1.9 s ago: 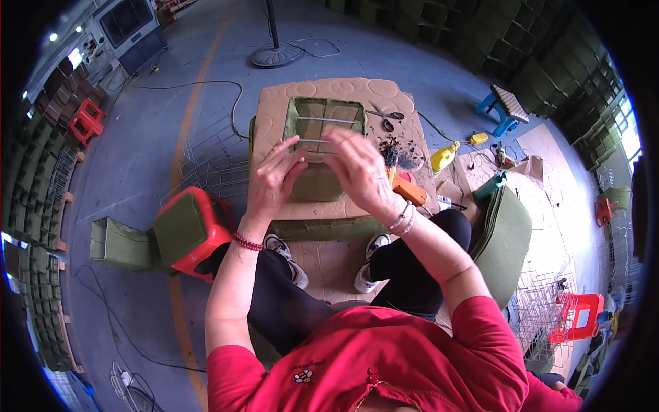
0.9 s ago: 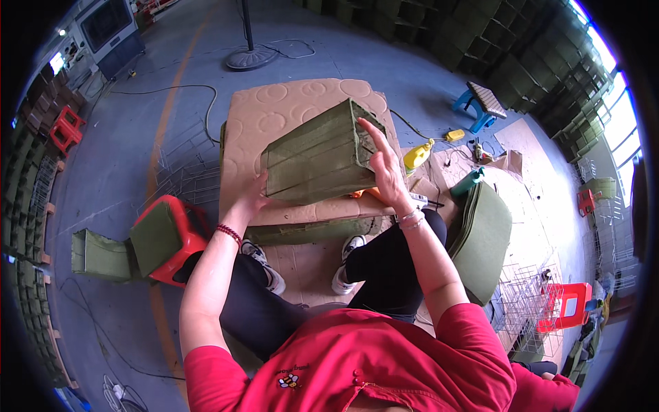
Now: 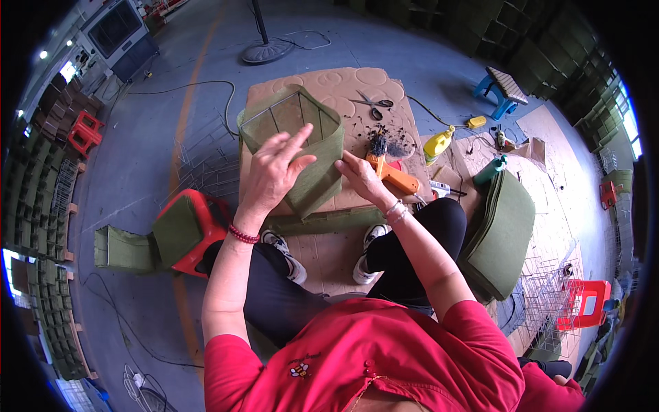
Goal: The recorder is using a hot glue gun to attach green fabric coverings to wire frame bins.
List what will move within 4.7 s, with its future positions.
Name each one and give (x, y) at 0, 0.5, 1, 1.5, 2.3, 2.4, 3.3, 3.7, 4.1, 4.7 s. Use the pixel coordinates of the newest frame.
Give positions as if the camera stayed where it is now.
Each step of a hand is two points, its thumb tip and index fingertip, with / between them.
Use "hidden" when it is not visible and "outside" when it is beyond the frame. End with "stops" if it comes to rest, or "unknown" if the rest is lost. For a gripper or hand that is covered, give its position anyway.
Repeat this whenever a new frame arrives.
green fabric-covered wire bin: (297, 144) (295, 133) (289, 131) (304, 139) (309, 155) (307, 159) stops
orange hot glue gun: (387, 170) (387, 170) (387, 170) (375, 161) (363, 194) (349, 198) (323, 198) (323, 198) (317, 187) (323, 199)
left hand: (308, 153)/(306, 124) (268, 121)/(245, 99) (258, 121)/(252, 109) (279, 110)/(277, 95) (288, 120)/(284, 111) (286, 127)/(283, 116) stops
right hand: (337, 164)/(335, 151) (334, 148)/(326, 134) (377, 160)/(380, 140) (394, 179)/(398, 160) (381, 240)/(362, 216) (358, 240)/(346, 219) (328, 236)/(324, 225) (324, 238)/(323, 223) (321, 227)/(319, 211) (330, 233)/(329, 230)

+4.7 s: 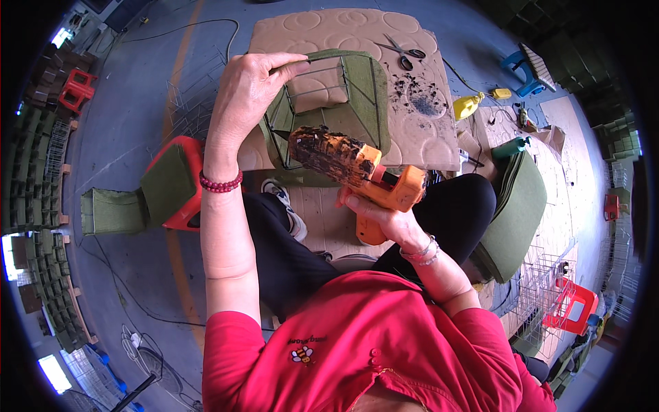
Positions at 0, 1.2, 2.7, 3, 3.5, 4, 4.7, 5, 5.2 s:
orange hot glue gun: (356, 170) (356, 165) (355, 175) (356, 180) (358, 187) (359, 190) stops
right hand: (346, 200)/(345, 195) (345, 193)/(344, 190) (345, 206)/(343, 193) (347, 208)/(346, 198) (348, 217)/(346, 205) (348, 223)/(346, 205) (348, 228)/(347, 219) stops

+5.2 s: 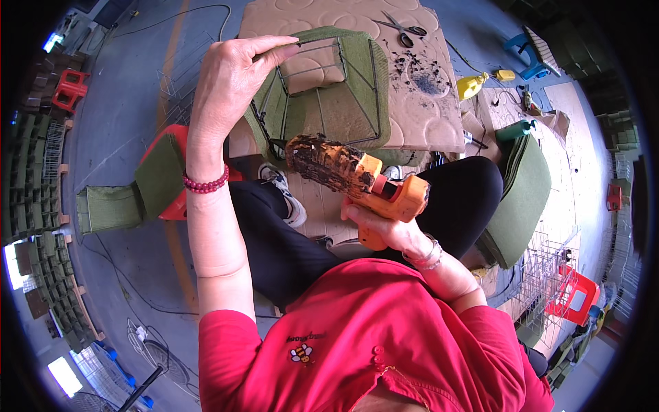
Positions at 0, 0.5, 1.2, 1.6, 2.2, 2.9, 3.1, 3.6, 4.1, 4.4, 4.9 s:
green fabric-covered wire bin: (319, 93) (323, 98) (323, 100) (325, 101) (324, 100) (327, 99) stops
orange hot glue gun: (356, 178) (367, 195) (364, 204) (376, 203) (391, 203) (396, 200) (404, 200) (413, 200) (416, 193) (420, 192) (421, 197)
left hand: (288, 54)/(288, 39) (291, 64)/(294, 48) (295, 69)/(296, 52) (292, 67)/(297, 48) (297, 60)/(302, 42) (301, 58)/(303, 41) stops
right hand: (345, 211)/(346, 208) (357, 227)/(357, 207) (354, 239)/(355, 215) (363, 237)/(365, 221) (375, 235)/(377, 222) (378, 233)/(379, 224) (385, 233)/(384, 220) (392, 232)/(394, 216) (397, 225)/(397, 212) (403, 223)/(404, 205) (403, 227)/(405, 212)

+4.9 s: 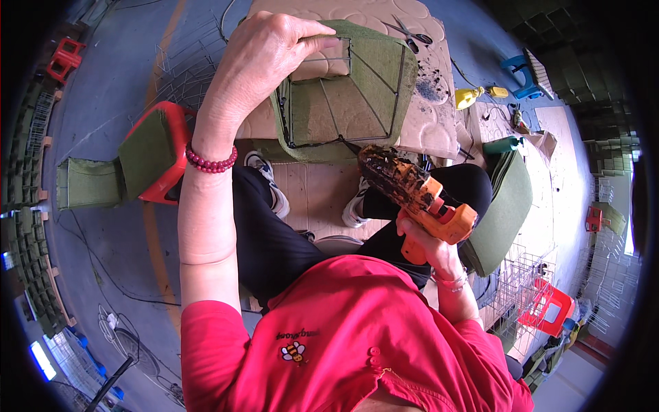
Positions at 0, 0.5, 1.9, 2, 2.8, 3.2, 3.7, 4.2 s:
green fabric-covered wire bin: (343, 90) (345, 88) (363, 93) (364, 94) (369, 96) (371, 98) (377, 102) (379, 103)
orange hot glue gun: (417, 196) (425, 197) (447, 201) (448, 202) (436, 204) (441, 207) (447, 205) (455, 205)
left hand: (324, 45)/(328, 28) (329, 40)/(332, 27) (365, 39)/(361, 27) (367, 40)/(362, 28) (376, 45)/(372, 33) (381, 49)/(379, 36) (392, 55)/(390, 44) (399, 60)/(400, 46)
right hand: (397, 224)/(400, 209) (405, 225)/(407, 211) (425, 223)/(428, 214) (425, 223)/(428, 214) (411, 229)/(415, 217) (418, 228)/(423, 215) (423, 227)/(430, 218) (432, 225)/(438, 216)

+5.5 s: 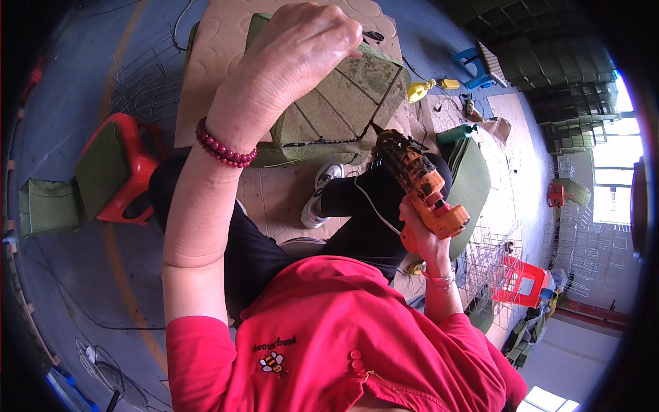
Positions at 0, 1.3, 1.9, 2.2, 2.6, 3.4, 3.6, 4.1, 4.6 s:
orange hot glue gun: (422, 185) (428, 175) (424, 179) (427, 177) (433, 170) (433, 171) (435, 172) (410, 194) (404, 191)
left hand: (345, 51)/(344, 40) (349, 55)/(351, 41) (342, 54)/(342, 41) (343, 52)/(342, 41) (341, 55)/(338, 43) (344, 52)/(343, 41) (341, 53)/(340, 40) (338, 42)/(317, 45) (341, 49)/(335, 43)
right hand: (396, 209)/(403, 200) (402, 199)/(409, 189) (400, 203)/(409, 194) (402, 201)/(408, 191) (408, 193)/(415, 185) (408, 194)/(414, 184) (410, 194)/(414, 187) (389, 217)/(398, 206) (385, 217)/(394, 204)

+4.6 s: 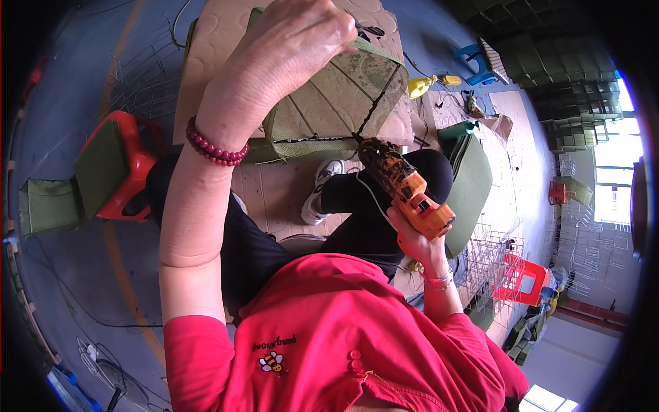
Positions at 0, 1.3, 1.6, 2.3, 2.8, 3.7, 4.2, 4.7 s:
green fabric-covered wire bin: (326, 93) (298, 68) (278, 41) (254, 53) (276, 38) (274, 31) (272, 38) (272, 39)
orange hot glue gun: (406, 188) (446, 134) (389, 80) (377, 96) (392, 92) stops
left hand: (341, 45)/(335, 38) (284, 8)/outside outside outside (266, 127)/(272, 108) (256, 88)/(269, 61) (212, 84)/(224, 39) (227, 80)/(236, 58)
right hand: (386, 214)/(395, 201) (434, 143)/(426, 132) (392, 73)/(382, 79) (381, 96)/(391, 98) (327, 144)/(318, 114) (301, 98)/(290, 60) (299, 97)/(283, 56) (288, 102)/(275, 56)

